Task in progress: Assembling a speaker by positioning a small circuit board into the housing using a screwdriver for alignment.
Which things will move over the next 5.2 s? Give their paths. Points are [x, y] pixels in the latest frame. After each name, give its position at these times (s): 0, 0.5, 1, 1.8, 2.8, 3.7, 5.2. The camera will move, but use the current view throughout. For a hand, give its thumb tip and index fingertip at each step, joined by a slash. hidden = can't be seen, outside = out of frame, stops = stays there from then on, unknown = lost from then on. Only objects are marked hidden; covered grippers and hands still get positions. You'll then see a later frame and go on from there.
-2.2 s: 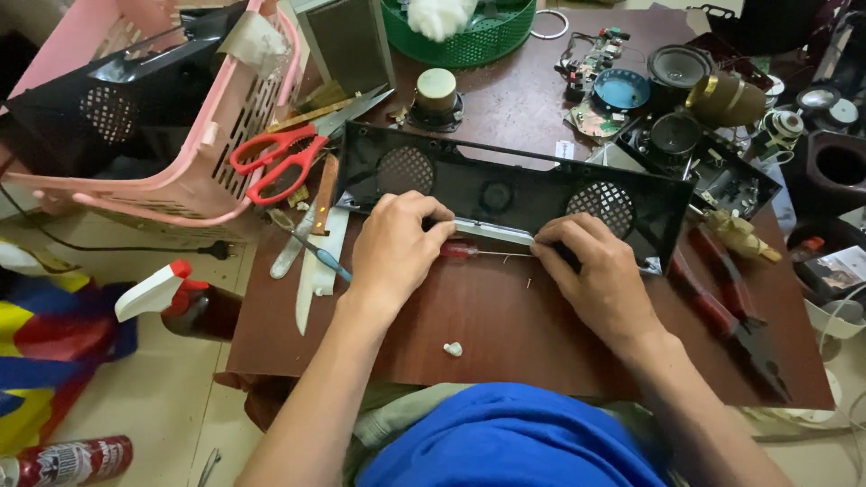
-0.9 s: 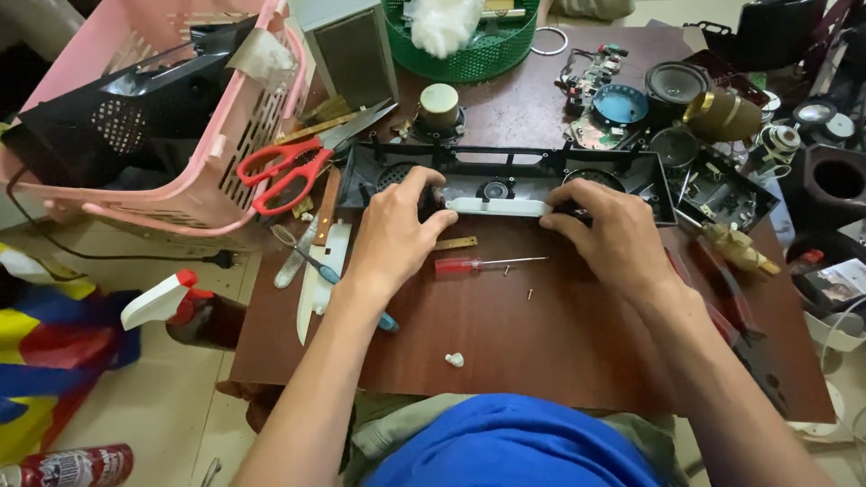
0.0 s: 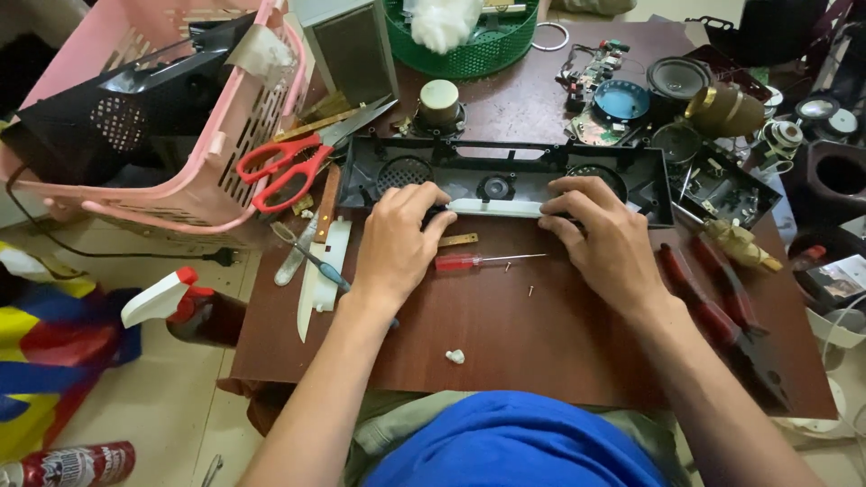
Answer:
narrow tan circuit board: [448, 241] [448, 241] [437, 245] [508, 189] [514, 193] [519, 196] [495, 250]
left hand: [452, 217]/[447, 206] [440, 222]/[437, 211] [425, 253]/[428, 244] [478, 196]/[494, 188] [485, 195]/[505, 188] [506, 197]/[514, 193] [455, 247]/[457, 240]
right hand: [547, 217]/[544, 210] [550, 228]/[563, 188] [578, 217]/[584, 203] [570, 207]/[568, 186] [567, 202]/[567, 181] [563, 196]/[561, 186] [556, 207]/[548, 193]

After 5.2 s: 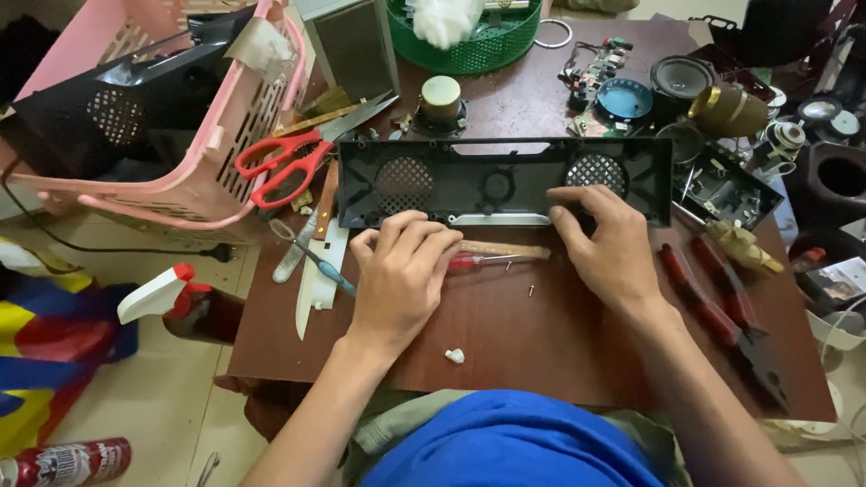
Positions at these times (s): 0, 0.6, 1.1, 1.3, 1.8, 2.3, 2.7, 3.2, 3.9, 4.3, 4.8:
black plastic speaker housing: [502, 183] [502, 183] [502, 184] [502, 184] [507, 168] [504, 152] [507, 149] [507, 158] [506, 180] [506, 186] [502, 199]
white plastic button strip: [498, 219] [497, 220] [498, 219] [498, 220] [505, 188] [508, 151] [504, 139] [507, 161] [504, 208] [501, 216] [502, 232]
left hand: [456, 245]/[458, 239] [459, 246]/[455, 245] [454, 217]/[455, 213] [456, 219]/[457, 214] [461, 204]/[458, 188] [466, 170]/[459, 144] [457, 160]/[466, 146] [457, 183]/[467, 173] [467, 221]/[468, 220] [463, 229]/[465, 223] [457, 248]/[455, 247]
right hand: [558, 207]/[550, 192] [540, 219]/[540, 214] [541, 219]/[541, 213] [542, 214]/[540, 212] [533, 210]/[539, 171] [550, 166]/[553, 143] [544, 157]/[547, 138] [547, 178]/[549, 162] [547, 219]/[544, 212] [546, 225]/[541, 222] [549, 236]/[554, 224]

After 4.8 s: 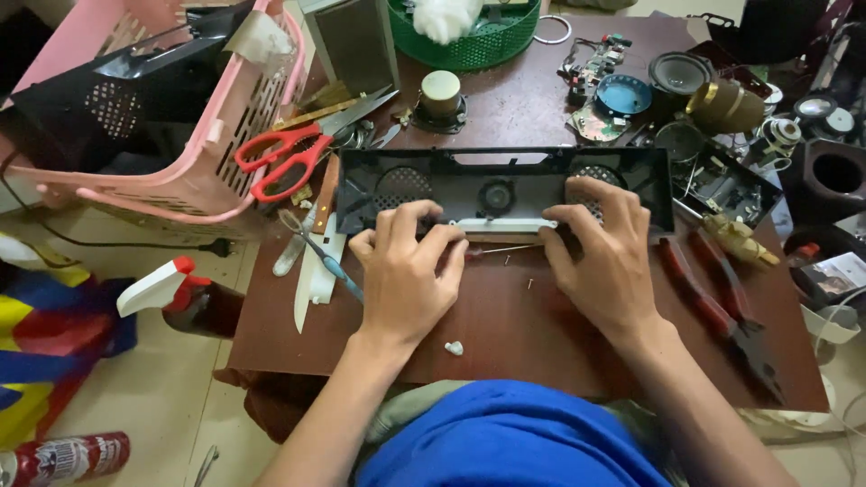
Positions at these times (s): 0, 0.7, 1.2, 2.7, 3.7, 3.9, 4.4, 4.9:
narrow tan circuit board: [497, 238] [488, 231] [492, 241] [498, 204] [499, 207] [500, 208] [503, 218] [502, 219]
small red-handled screwdriver: [484, 252] [484, 252] [490, 285] [501, 281] stops
left hand: [458, 240]/[455, 240] [471, 256]/[470, 245] [469, 257]/[469, 250] [454, 213]/[456, 194] [442, 224]/[451, 202] [447, 223]/[453, 206] [448, 234]/[448, 212] [452, 229]/[452, 209]
right hand: [549, 229]/[553, 217] [499, 265]/[493, 245] [516, 257]/[516, 248] [561, 206]/[544, 198] [570, 210]/[557, 198] [567, 212]/[556, 200] [569, 225]/[560, 208] [566, 228]/[555, 210]

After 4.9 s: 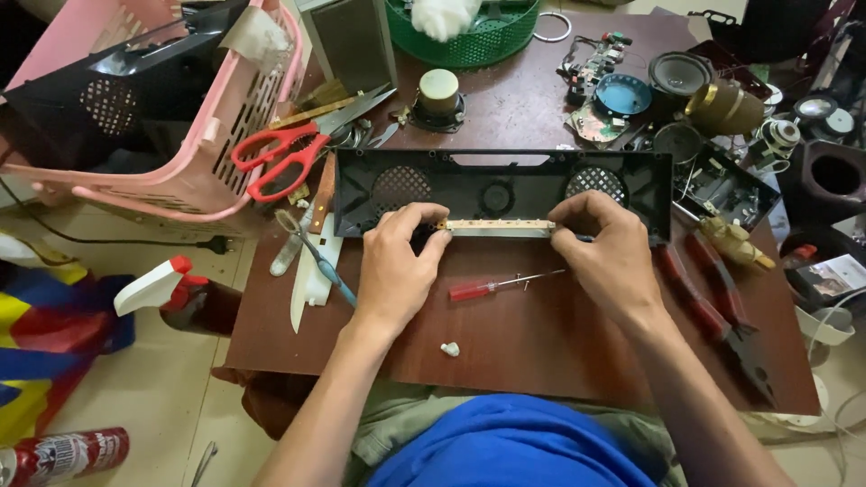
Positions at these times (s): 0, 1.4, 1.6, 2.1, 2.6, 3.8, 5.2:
left hand: [447, 233]/[447, 213] [443, 216]/[450, 210] [444, 218]/[449, 211] [445, 218]/[450, 212] [447, 216]/[452, 210] [445, 220]/[452, 211] [446, 223]/[450, 209]
right hand: [561, 234]/[551, 215] [564, 218]/[554, 201] [586, 216]/[560, 198] [564, 227]/[555, 211] [562, 235]/[555, 211] [558, 237]/[556, 215] [563, 228]/[558, 205]

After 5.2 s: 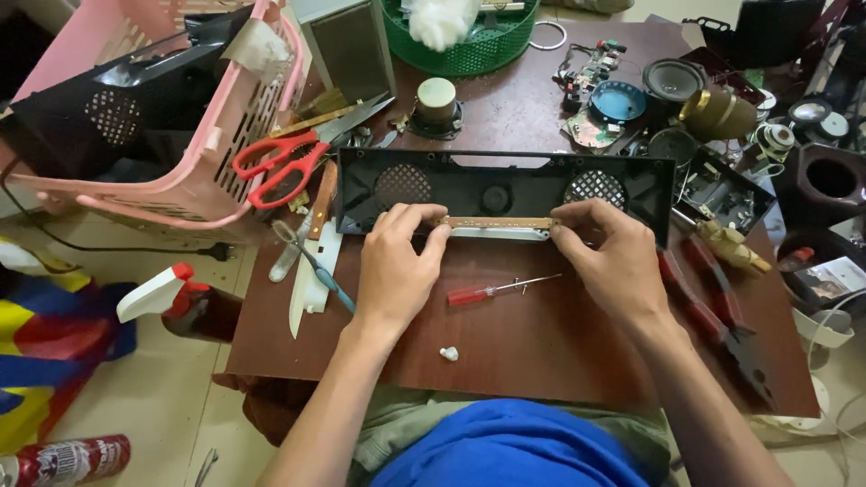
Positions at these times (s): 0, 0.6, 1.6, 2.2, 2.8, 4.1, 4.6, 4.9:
narrow tan circuit board: [498, 222] [478, 230] [487, 261] stops
left hand: [444, 228]/[447, 214] [422, 234]/[427, 229] [429, 262]/[431, 246] [448, 243]/[446, 222] [442, 244]/[452, 235] [451, 244]/[455, 236] stops
right hand: [559, 231]/[554, 209] [551, 217]/[544, 194] [524, 232]/[524, 225] [523, 239]/[521, 232] [516, 239]/[512, 234] stops

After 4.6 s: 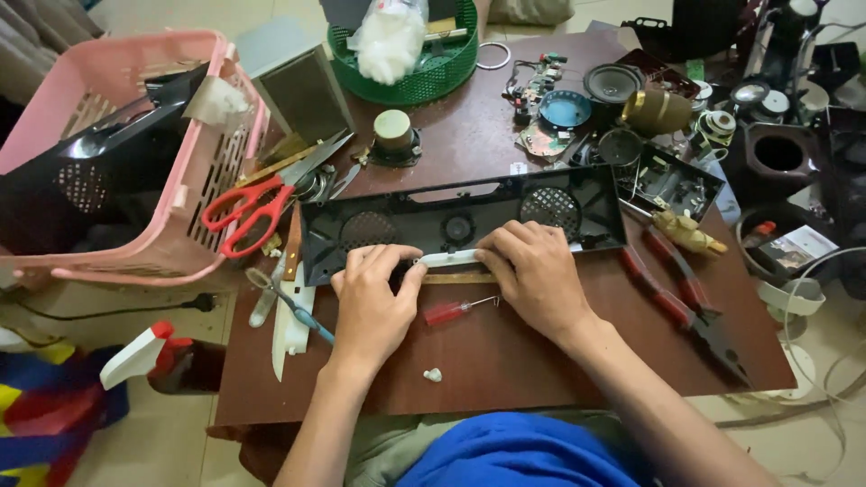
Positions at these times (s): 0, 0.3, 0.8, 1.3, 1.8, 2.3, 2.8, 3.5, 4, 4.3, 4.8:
left hand: [422, 268]/[423, 259] [422, 267]/[425, 258] [423, 268]/[424, 258] [423, 269]/[424, 258] [423, 269]/[424, 258] [423, 267]/[424, 258] [422, 268]/[423, 259] [421, 268]/[424, 259] [421, 268]/[422, 258] [420, 268]/[419, 254] [407, 243]/[415, 239]
right hand: [481, 253]/[483, 251] [481, 254]/[483, 252] [481, 255]/[484, 251] [482, 255]/[482, 253] [481, 255]/[482, 252] [480, 253]/[482, 250] [480, 254]/[483, 250] [480, 253]/[483, 251] [479, 252]/[482, 251] [479, 254]/[482, 250] [479, 231]/[477, 228]

